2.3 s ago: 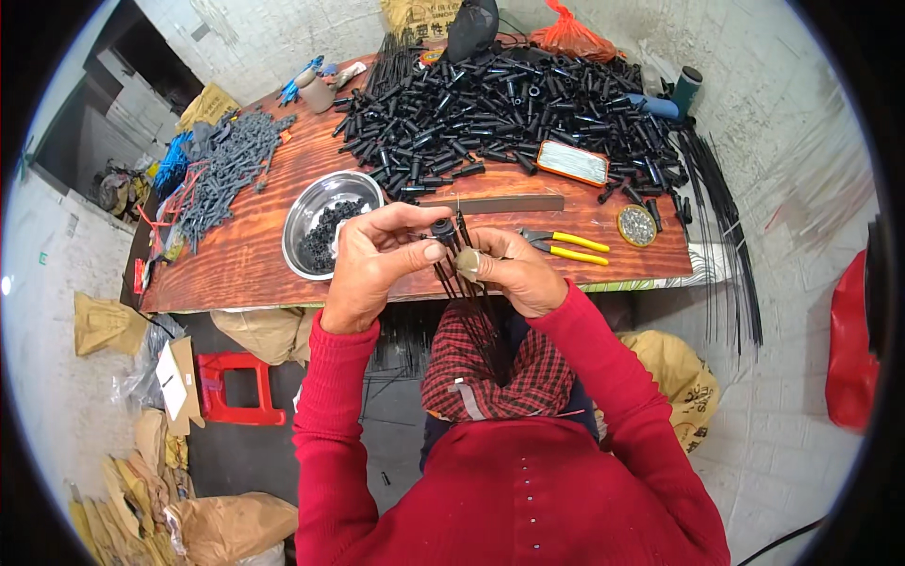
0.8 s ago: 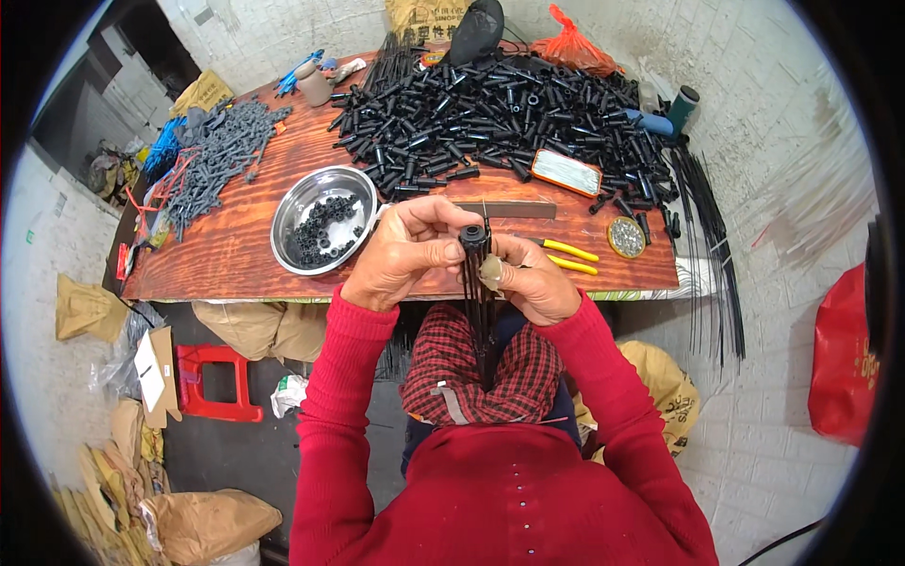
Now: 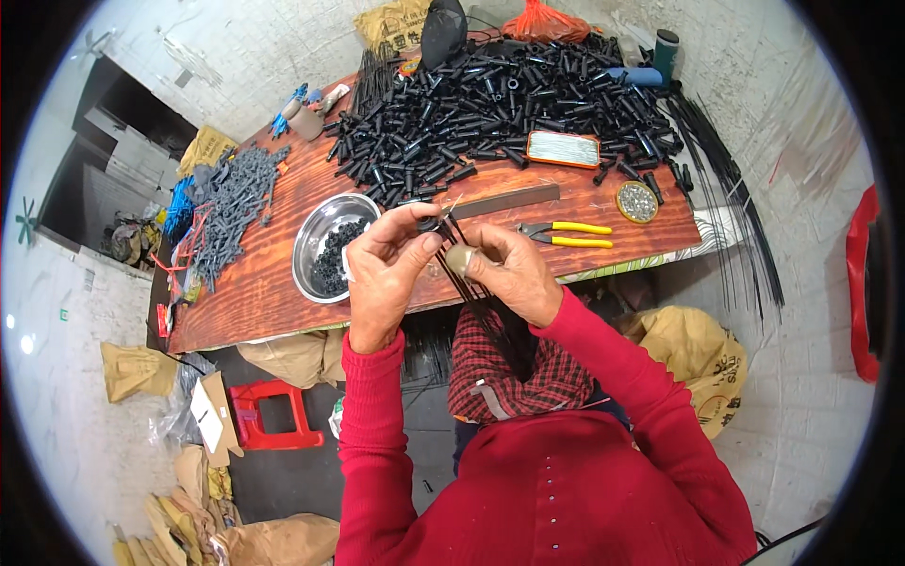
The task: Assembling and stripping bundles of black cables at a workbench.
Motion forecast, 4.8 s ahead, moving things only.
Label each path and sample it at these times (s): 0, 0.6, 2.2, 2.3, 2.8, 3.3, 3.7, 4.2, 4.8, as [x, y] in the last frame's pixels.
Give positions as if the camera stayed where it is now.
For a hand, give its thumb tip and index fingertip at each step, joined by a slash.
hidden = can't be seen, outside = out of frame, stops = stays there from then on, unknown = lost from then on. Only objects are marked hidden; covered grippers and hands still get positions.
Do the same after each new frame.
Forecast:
bundle of thin black rods with round plastic hub: [474, 294] [477, 284] [474, 288] [467, 282] [452, 270] [460, 276] [468, 272] [500, 276] [502, 286]
left hand: [438, 237]/[434, 210] [436, 234]/[430, 200] [438, 224]/[432, 183] [435, 218]/[433, 177] [423, 206]/[421, 177] [434, 210]/[433, 191] [442, 211]/[446, 193] [475, 215]/[496, 196] [487, 223]/[497, 221]
right hand: [459, 254]/[453, 249] [461, 252]/[480, 259] [469, 269]/[482, 256] [477, 294]/[486, 285] [471, 302]/[464, 316] [475, 305]/[469, 311] [487, 299]/[464, 303] [514, 278]/[493, 309] [530, 225]/[522, 190]

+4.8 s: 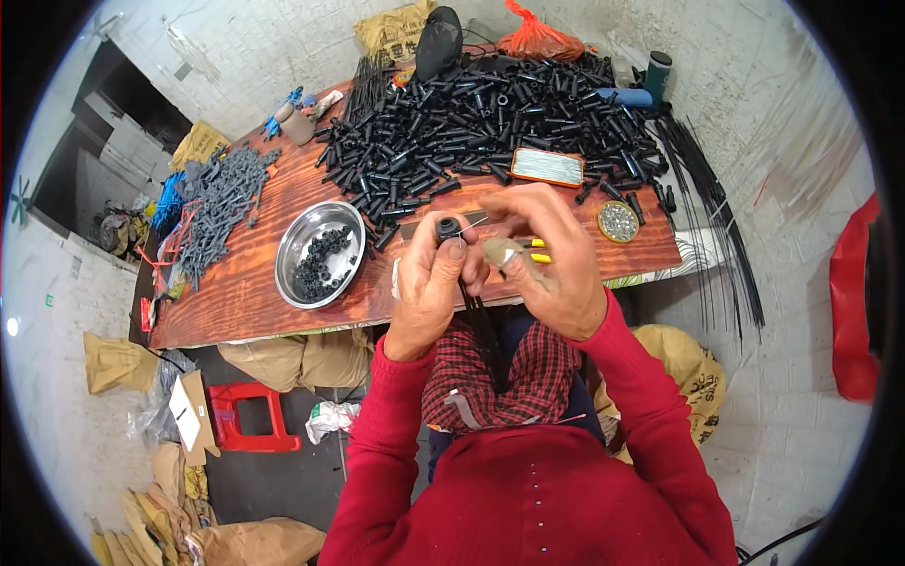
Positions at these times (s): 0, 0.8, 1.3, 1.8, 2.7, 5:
bundle of thin black rods with round plastic hub: [472, 300] [482, 298] [463, 303] [459, 302] [455, 305] [453, 312]
yellow-handled cutting pliers: [536, 250] [536, 250] [541, 249] [548, 249] [528, 238] [524, 268]
left hand: [460, 237]/[471, 236] [472, 229]/[477, 221] [410, 231]/[447, 220] [436, 236]/[457, 239] [443, 239]/[457, 220] [438, 251]/[454, 219]
right hand: [502, 242]/[497, 207] [503, 229]/[503, 230] [554, 261]/[559, 248] [548, 251]/[552, 260] [540, 273]/[549, 247] [552, 265]/[551, 312]

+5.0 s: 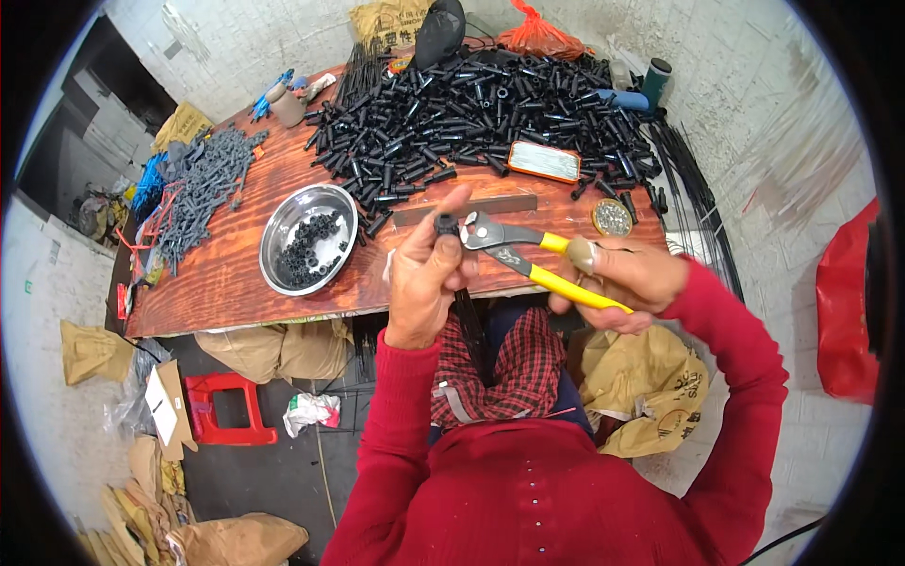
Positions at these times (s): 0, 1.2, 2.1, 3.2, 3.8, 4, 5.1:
bundle of thin black rods with round plastic hub: [464, 301] [473, 301] [479, 295] [474, 307] [490, 291] [488, 290] [479, 284]
yellow-handled cutting pliers: [540, 259] [545, 249] [550, 254] [594, 233] [604, 208] [605, 208] [548, 213]
left hand: [453, 237]/[467, 206] [457, 234]/[472, 204] [455, 233]/[479, 203] [402, 238]/[431, 204] [430, 223]/[456, 198] unknown
right hand: [569, 257]/[562, 304] [566, 268]/[541, 266] [559, 264]/[551, 283] [582, 260]/[587, 252] [625, 223]/[626, 221] [621, 223]/[624, 218] [565, 223]/[548, 202]

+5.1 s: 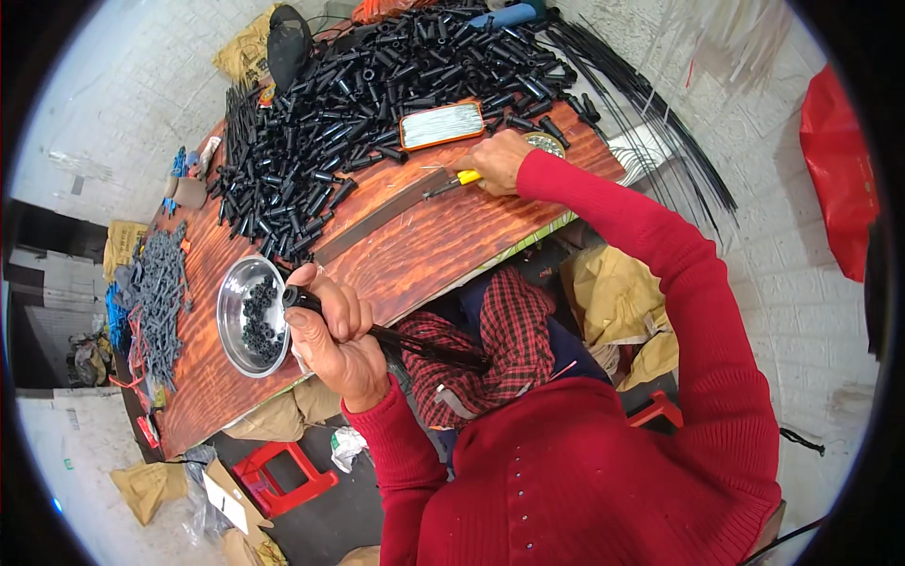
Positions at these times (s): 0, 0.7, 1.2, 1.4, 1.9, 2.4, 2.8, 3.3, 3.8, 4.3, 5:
bundle of thin black rods with round plastic hub: [385, 334] [382, 332] [388, 342] [387, 340] [398, 308] [383, 318] [369, 355] [370, 352] [371, 357] [376, 358] [418, 349]
yellow-handled cutting pliers: [464, 178] [492, 224] [508, 187] [509, 188] [506, 162] [479, 153] [505, 212] [499, 221] [482, 214] [486, 194] [444, 199]
left hand: [287, 314]/[306, 264] [287, 312]/[309, 263] [291, 323]/[313, 270] [287, 325]/[315, 264] [329, 247]/[344, 212] [321, 248]/[324, 238] [290, 315]/[294, 297] [289, 319]/[292, 297] [287, 320]/[290, 300] [307, 311]/[309, 292] [392, 278]/[389, 266]
right hand: [487, 180]/[459, 166] [509, 229]/[498, 215] [512, 213]/[502, 205] [509, 215]/[500, 209] [495, 186]/[479, 182] [476, 183]/[472, 181] [510, 222]/[507, 211] [510, 228]/[501, 213] [491, 218]/[494, 206] [485, 213]/[492, 200] [410, 251]/[414, 252]

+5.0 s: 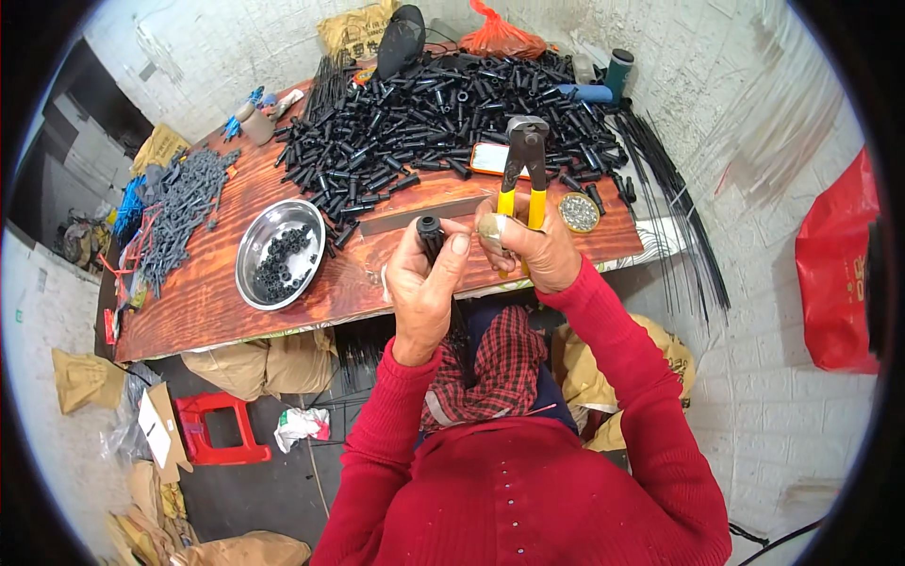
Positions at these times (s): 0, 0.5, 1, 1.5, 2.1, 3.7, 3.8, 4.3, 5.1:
yellow-handled cutting pliers: [523, 195] [516, 198] [508, 197] [508, 202] [513, 213] [504, 193] [505, 194] [510, 195] [490, 203]
left hand: [459, 240]/[457, 232] [456, 234]/[452, 230] [451, 232]/[451, 219] [452, 232]/[449, 224] [447, 229]/[448, 226] [432, 228]/[452, 196] [434, 228]/[453, 196] [436, 229]/[453, 199] [435, 228]/[442, 193]
right hand: [487, 221]/[482, 227] [475, 224]/[475, 232] [471, 226]/[467, 222] [472, 225]/[473, 211] [479, 232]/[469, 216] [469, 210]/[462, 220] [469, 211]/[462, 220] [471, 214]/[463, 222] [464, 222]/[463, 208]

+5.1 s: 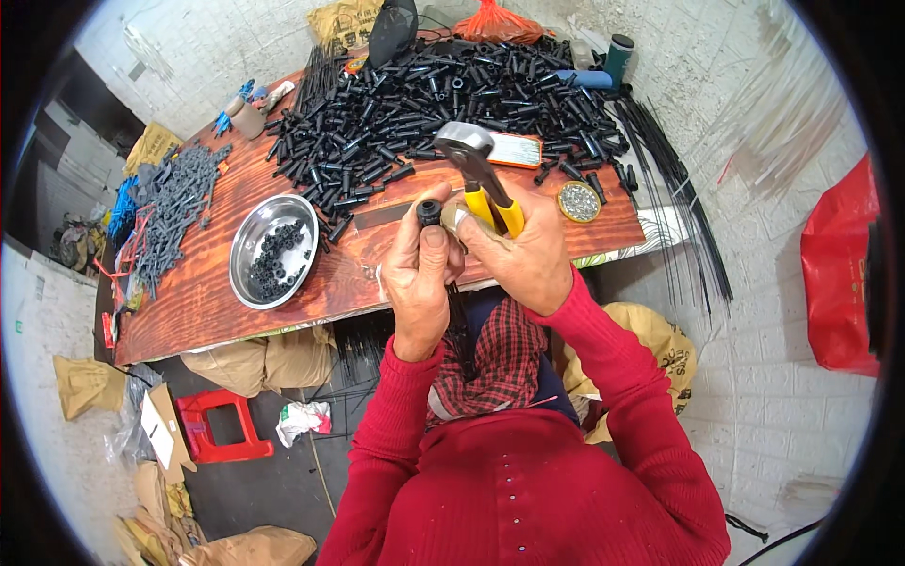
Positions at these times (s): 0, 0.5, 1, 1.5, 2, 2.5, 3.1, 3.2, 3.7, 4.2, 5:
bundle of thin black rods with round plastic hub: [454, 294] [443, 297] [446, 300] [450, 301] [442, 304] [436, 302] [414, 298] [414, 299] [435, 308] [415, 307] [430, 304]
yellow-handled cutting pliers: [489, 198] [507, 240] [501, 247] [511, 219] [488, 227] [461, 221] [441, 216] [449, 214] [464, 225] [491, 264] [499, 247]
left hand: [432, 226]/[439, 188] [417, 224]/[434, 185] [419, 226]/[446, 204] [433, 224]/[443, 218] [423, 219]/[430, 210] [414, 224]/[425, 218] [367, 223]/[396, 189] [367, 224]/[400, 192] [393, 229]/[419, 215] [362, 228]/[395, 186] [385, 242]/[406, 207]
right hand: [462, 219]/[461, 204] [510, 256]/[507, 263] [510, 261]/[503, 268] [516, 253]/[526, 260] [515, 234]/[503, 209] [490, 238]/[496, 243] [468, 225]/[465, 207] [478, 222]/[476, 207] [493, 232]/[494, 210] [489, 260]/[499, 278] [505, 259]/[509, 236]

